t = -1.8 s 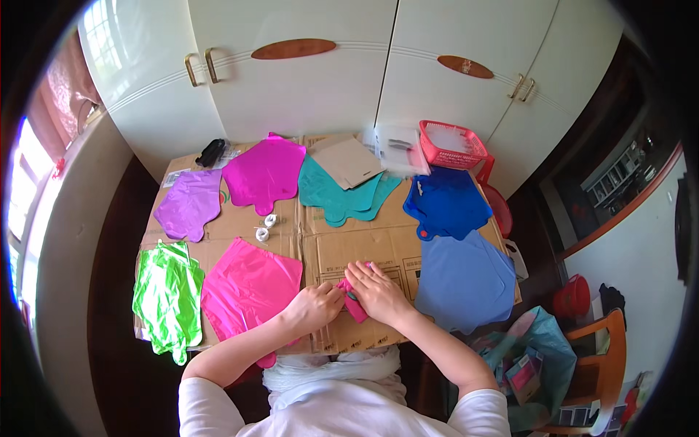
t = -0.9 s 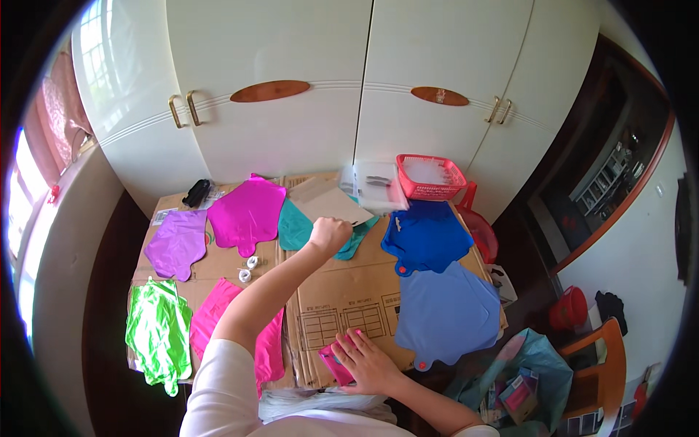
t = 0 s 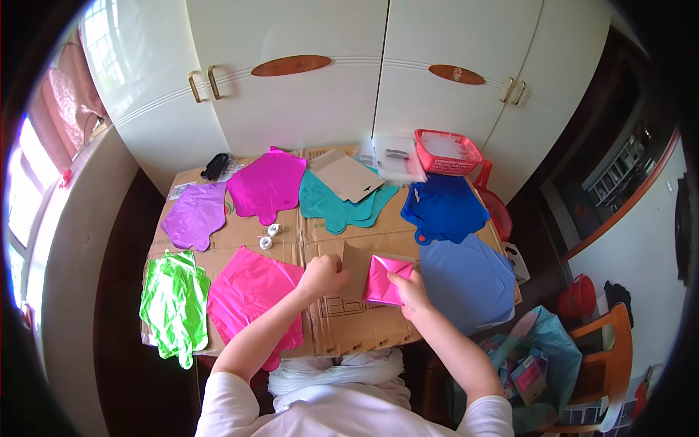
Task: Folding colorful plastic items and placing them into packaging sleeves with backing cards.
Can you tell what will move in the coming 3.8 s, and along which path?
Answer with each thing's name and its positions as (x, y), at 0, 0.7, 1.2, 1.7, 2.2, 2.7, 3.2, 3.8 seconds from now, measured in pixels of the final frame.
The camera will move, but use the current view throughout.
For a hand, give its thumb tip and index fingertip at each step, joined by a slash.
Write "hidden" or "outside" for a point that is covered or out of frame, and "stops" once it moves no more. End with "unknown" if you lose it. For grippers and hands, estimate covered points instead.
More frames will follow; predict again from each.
folded pink foil balloon: (388, 281) (366, 280) (369, 281) (366, 284) (344, 295) (344, 296) (345, 294) (329, 282)
backing card with blue flap: (366, 271) (379, 275) (375, 275) (382, 275) (343, 273) (342, 272) (342, 273) (325, 267)
clear plastic sleeve: (398, 158) (398, 158) (398, 158) (398, 158) (398, 158) (396, 157) (397, 156) (375, 269)
left hand: (345, 271)/(335, 271) (349, 301)/(345, 287) (342, 304)/(351, 288) (335, 298)/(351, 291) (345, 330)/(348, 316) (349, 328)/(351, 312) (353, 324)/(355, 310) (334, 308)/(334, 297)
right hand: (389, 273)/(388, 267) (361, 271)/(369, 260) (367, 278)/(374, 248) (367, 292)/(364, 265) (438, 160)/(433, 155) (399, 172)/(397, 165) (404, 175)/(402, 164) (387, 256)/(385, 249)

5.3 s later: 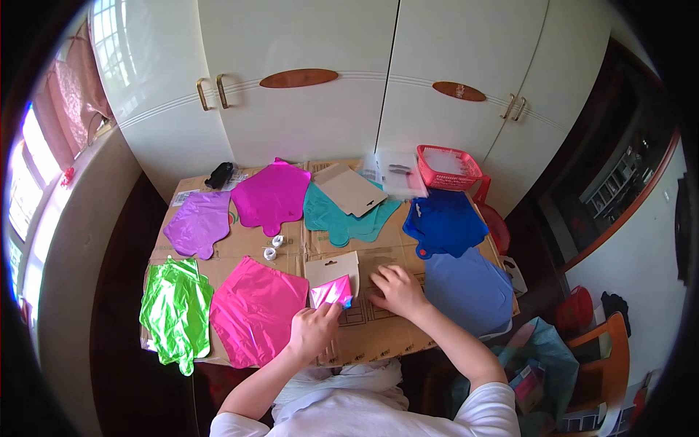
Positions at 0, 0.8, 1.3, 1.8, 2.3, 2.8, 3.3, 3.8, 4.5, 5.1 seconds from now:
folded pink foil balloon: (331, 294) (327, 291) (333, 298) (336, 301) (337, 303) (337, 303) (340, 311) (338, 311) (342, 301) (342, 296)
backing card with blue flap: (332, 280) (330, 278) (337, 286) (340, 289) (342, 290) (342, 290) (343, 297) (341, 299) (343, 290) (342, 289)
clear plastic sleeve: (380, 282) (379, 286) (355, 246) (358, 232) (350, 242) (350, 234) (353, 249) stops
left hand: (333, 319)/(336, 309) (325, 318)/(328, 308) (330, 326)/(337, 315) (331, 330)/(339, 318) (332, 330)/(341, 318) (332, 331)/(341, 319) (335, 338)/(342, 328) (331, 342)/(340, 331) (335, 328)/(344, 319) (337, 322)/(346, 314)
right hand: (373, 293)/(375, 274) (400, 300)/(394, 294) (365, 268)/(364, 272) (386, 247)/(388, 249) (372, 262)/(373, 268) (375, 256)/(378, 255) (378, 280)/(376, 275) (361, 269)/(363, 270) (359, 272)/(360, 273) (349, 277)/(350, 277)

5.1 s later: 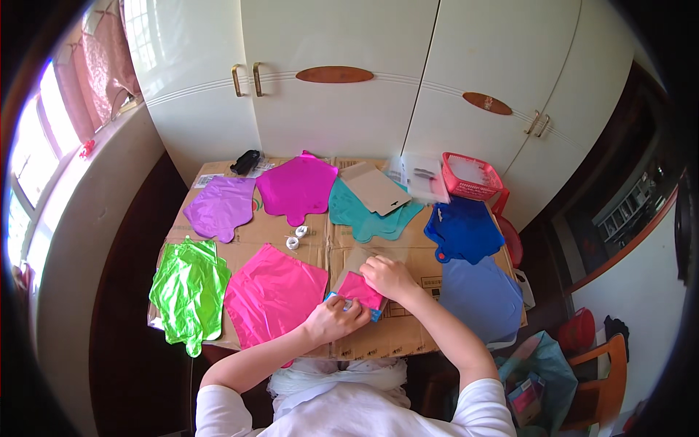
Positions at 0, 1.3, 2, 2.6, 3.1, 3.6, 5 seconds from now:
folded pink foil balloon: (359, 292) (352, 304) (354, 304) (352, 306) (352, 303) (351, 304) (351, 295)
clear plastic sleeve: (376, 246) (367, 260) (367, 260) (360, 268) (360, 269) (361, 267) (366, 259)
small white ribbon roll: (292, 243) (292, 243) (351, 277) hidden hidden hidden hidden
left hand: (352, 317)/(362, 310) (349, 332)/(358, 323) (351, 335)/(358, 323) (350, 333)/(358, 323) (350, 331)/(358, 322) (351, 331)/(357, 323) (351, 318)/(360, 312)
right hand: (367, 273)/(369, 273) (317, 254)/(313, 242) (367, 282)/(367, 270) (349, 297)/(348, 302) (363, 290)/(363, 280) (367, 287)/(367, 283) (358, 281)/(359, 280)

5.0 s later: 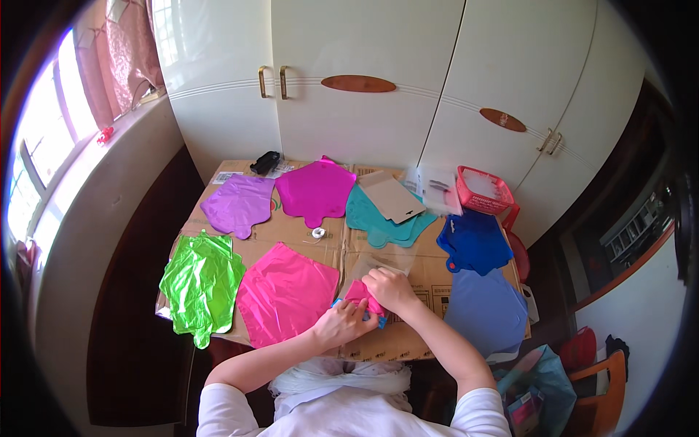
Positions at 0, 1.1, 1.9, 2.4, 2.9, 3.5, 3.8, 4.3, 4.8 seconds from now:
folded pink foil balloon: (363, 297) (374, 278) (379, 284) (373, 280) (370, 285) (365, 276) (369, 280) (348, 310) (343, 317)
backing card with blue flap: (366, 284) (377, 267) (382, 271) (376, 263) (370, 269) (366, 260) (374, 265) (361, 302) (358, 309)
clear plastic sleeve: (379, 263) (381, 255) (382, 263) (376, 257) (369, 264) (366, 259) (374, 265) (361, 302) (358, 309)
left hand: (361, 319)/(370, 314) (365, 307)/(378, 293) (350, 296)/(352, 298) (347, 298)/(350, 295) (358, 308)/(351, 291) (351, 301)/(343, 290) (352, 310)/(356, 302) (323, 322)/(328, 317) (315, 322)/(320, 320)
right hand: (370, 284)/(370, 283) (385, 301)/(376, 293) (399, 308)/(389, 292) (393, 301)/(394, 290) (379, 299)/(393, 286) (384, 304)/(380, 297) (379, 306)/(380, 303) (409, 287)/(401, 283) (410, 298)/(405, 290)

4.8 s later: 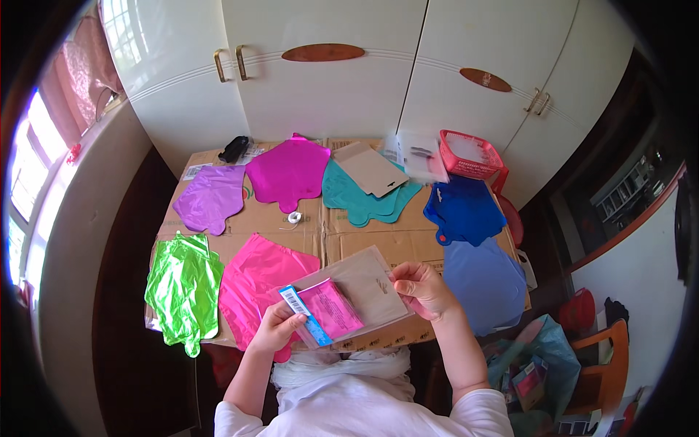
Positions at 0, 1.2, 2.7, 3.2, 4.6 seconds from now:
folded pink foil balloon: (329, 309) (374, 293) (379, 277) (373, 277) (368, 282)
backing card with blue flap: (344, 299) (390, 283) (380, 270) (376, 271) (373, 274)
clear plastic sleeve: (344, 299) (393, 279) (380, 270) (376, 271) (373, 274)
thin clear straw: hidden hidden hidden (337, 312) (348, 280)
left hand: (301, 317)/(307, 314) (385, 335)/(391, 307) (351, 297)/(350, 264) (324, 334)/(325, 324) (345, 311)/(342, 308)
right hand: (398, 284)/(393, 276) (372, 283)/(365, 261) (413, 196)/(404, 193) (376, 310)/(372, 289) (384, 298)/(369, 293)

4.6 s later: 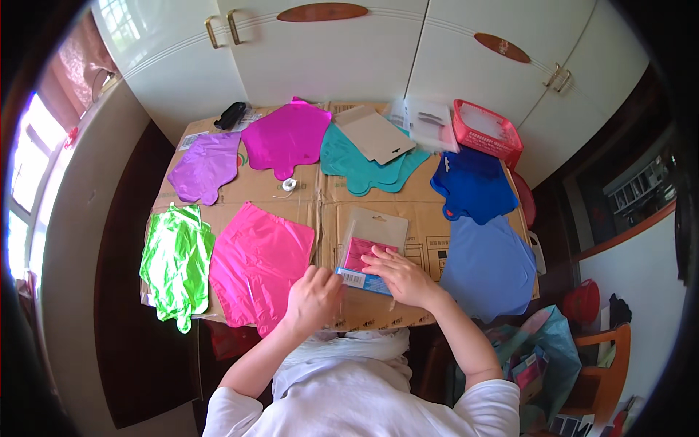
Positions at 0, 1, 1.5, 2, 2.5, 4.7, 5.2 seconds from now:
folded pink foil balloon: (366, 257) (363, 263) (368, 285) (367, 284) (374, 290) hidden hidden
backing card with blue flap: (371, 248) (369, 252) (365, 276) (368, 275) (376, 276) hidden hidden
clear plastic sleeve: (371, 248) (369, 252) (365, 276) (368, 275) (376, 276) hidden hidden
thin clear straw: (344, 253) (345, 256) (339, 279) (339, 276) (346, 279) hidden hidden
flat pink star foil balloon: (261, 261) (261, 261) (261, 261) (261, 261) (261, 261) (265, 251) (305, 227)
left hand: (339, 287)/(336, 284) (354, 314)/(349, 311) (328, 340)/(342, 329) (337, 316)/(330, 313) (351, 314)/(335, 305) outside (267, 298)/(252, 264)
right hand: (383, 275)/(366, 269) (382, 283)/(365, 279) (389, 322)/(382, 309) (379, 319)/(386, 306) (380, 310)/(409, 273) (248, 290)/(260, 290) (346, 225)/(331, 222)

